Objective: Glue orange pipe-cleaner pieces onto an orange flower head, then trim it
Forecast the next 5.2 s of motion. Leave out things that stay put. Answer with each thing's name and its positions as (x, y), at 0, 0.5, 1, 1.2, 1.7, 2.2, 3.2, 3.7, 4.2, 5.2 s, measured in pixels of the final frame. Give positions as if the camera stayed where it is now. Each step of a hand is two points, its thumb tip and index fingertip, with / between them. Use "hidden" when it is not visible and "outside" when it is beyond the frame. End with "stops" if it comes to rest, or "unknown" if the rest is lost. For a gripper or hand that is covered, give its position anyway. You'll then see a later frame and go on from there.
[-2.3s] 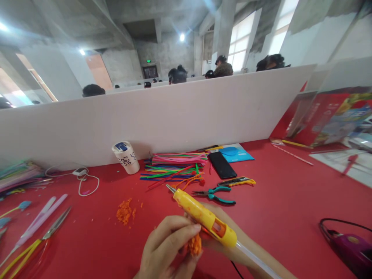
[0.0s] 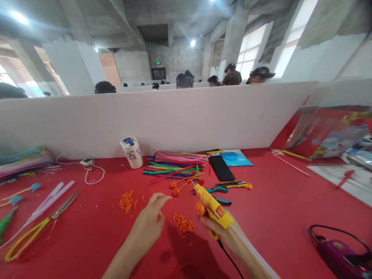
yellow hot glue gun: (213, 206) (209, 208) (209, 207) (206, 208) (223, 198) (216, 196) (197, 192) (195, 189) (194, 187) (201, 204)
orange pipe-cleaner flower with stem: (200, 208) (194, 209) (195, 211) (195, 213) (179, 192) (168, 186) (171, 189) (171, 189) (171, 188) (170, 183)
left hand: (162, 215)/(172, 199) (195, 217)/(194, 208) (197, 218)/(194, 217) (200, 219)/(197, 221) (184, 200)/(185, 202) (171, 195)/(170, 198) (173, 197)/(172, 202) (174, 197)/(172, 202) (174, 197)/(173, 202) (171, 190)/(171, 193)
right hand: (200, 217)/(202, 216) (196, 222)/(200, 221) (197, 221)/(200, 225) (194, 221)/(198, 223) (210, 214)/(213, 217) unknown

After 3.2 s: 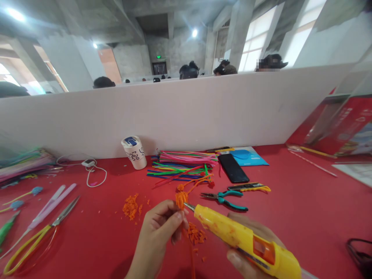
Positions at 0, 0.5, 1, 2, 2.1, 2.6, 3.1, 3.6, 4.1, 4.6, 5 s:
yellow hot glue gun: (244, 242) hidden hidden (217, 217) (216, 218) (224, 219) stops
orange pipe-cleaner flower with stem: (181, 200) (181, 200) (182, 199) (179, 192) (180, 193) (186, 196) (193, 203) (201, 209) stops
left hand: (185, 211)/(184, 217) (186, 212)/(184, 217) (186, 211)/(184, 217) (181, 201)/(181, 205) (181, 202)/(181, 206) (188, 208)/(187, 211) (196, 215)/(195, 220) (198, 219)/(200, 227) (200, 218)/(200, 222) stops
right hand: (220, 248)/(220, 245) (218, 246)/(223, 257) (219, 243)/(218, 251) (215, 219)/(219, 222) (215, 224)/(217, 228) (207, 240)/(205, 249) (208, 215)/(209, 222) (212, 211)/(209, 218) (209, 220)/(205, 210) (207, 219)/(205, 213) (209, 221)/(206, 216)

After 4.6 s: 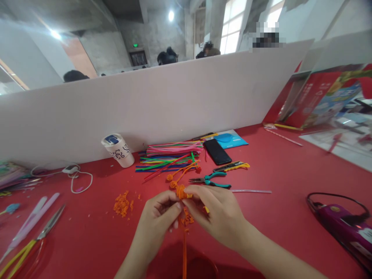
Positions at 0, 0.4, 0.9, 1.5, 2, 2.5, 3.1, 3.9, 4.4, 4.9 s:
yellow hot glue gun: (199, 198) (199, 198) (199, 198) (199, 198) (199, 198) (199, 198) (200, 195) (212, 191) (210, 193) (207, 194)
orange pipe-cleaner flower with stem: (181, 193) (181, 193) (181, 195) (185, 206) (185, 205) (181, 200) (168, 187) (159, 180) stops
left hand: (183, 202)/(183, 207) (182, 203)/(182, 206) (182, 205)/(185, 207) (178, 210)/(183, 219) (180, 211)/(185, 221) (178, 207)/(184, 214) (172, 195)/(173, 199) (163, 184)/(163, 190) (164, 185)/(164, 192) (165, 186)/(163, 194)
right hand: (188, 201)/(185, 196) (189, 203)/(186, 199) (190, 203)/(186, 200) (198, 214)/(190, 214) (198, 214)/(187, 215) (202, 209)/(195, 208) (205, 204)/(209, 206) (205, 203)/(201, 206) unknown

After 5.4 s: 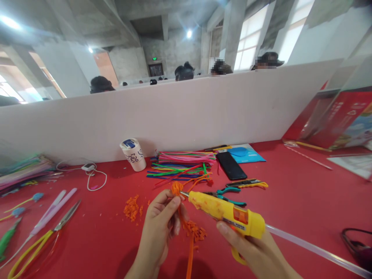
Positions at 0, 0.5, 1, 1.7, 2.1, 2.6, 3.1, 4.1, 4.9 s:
yellow hot glue gun: (228, 214) (219, 204) (212, 208) (222, 214) stops
orange pipe-cleaner flower with stem: (177, 188) (171, 186) (173, 187) (179, 191) (190, 198) (194, 203) (195, 203) (194, 205) (196, 207)
small orange pipe-cleaner piece: hidden hidden hidden (211, 215) (199, 204) (200, 209) (201, 204) hidden hidden
left hand: (179, 196)/(179, 204) (174, 193)/(176, 197) (176, 193)/(178, 199) (182, 199)/(182, 205) (193, 206)/(192, 214) (196, 211)/(194, 217) (195, 211)/(196, 220) (197, 211)/(198, 220) (197, 214)/(196, 221)
right hand: (213, 219)/(205, 215) (211, 218)/(215, 221) (214, 214)/(220, 223) (213, 214)/(210, 218) (204, 206)/(205, 210) (204, 204)/(206, 209) (206, 206)/(202, 204) (206, 217)/(201, 211) (213, 220)/(208, 215)

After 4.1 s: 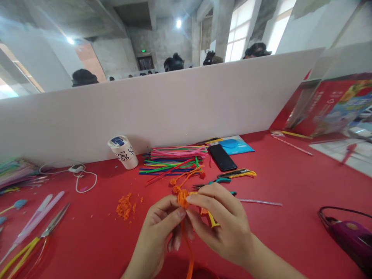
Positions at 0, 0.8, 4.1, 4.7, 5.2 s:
orange pipe-cleaner flower with stem: (183, 199) (184, 201) (167, 187) (168, 185) (171, 186)
left hand: (186, 205)/(187, 213) (186, 208)/(185, 214) (172, 193)/(173, 207) (171, 193)/(176, 195) (174, 193)/(178, 194)

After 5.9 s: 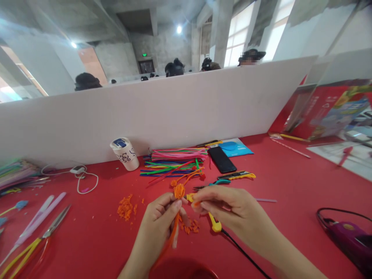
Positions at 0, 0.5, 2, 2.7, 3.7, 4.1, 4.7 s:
yellow hot glue gun: (202, 201) (202, 201) (202, 201) (202, 201) (202, 201) (204, 201) (221, 177)
orange pipe-cleaner flower with stem: (179, 191) (189, 197) (186, 198) (189, 205) (189, 200) (180, 191) (177, 192)
left hand: (182, 200)/(186, 203) (190, 205)/(196, 214) (189, 208)/(195, 212) (188, 213)/(197, 217) (194, 209)/(198, 211) (184, 198)/(191, 206) (180, 199)/(187, 203)
right hand: (201, 202)/(194, 206) (198, 198)/(196, 203) (194, 205)/(190, 201) (197, 215)/(195, 217) (197, 210)/(192, 204) (212, 205)/(218, 211) (221, 187)/(219, 187)

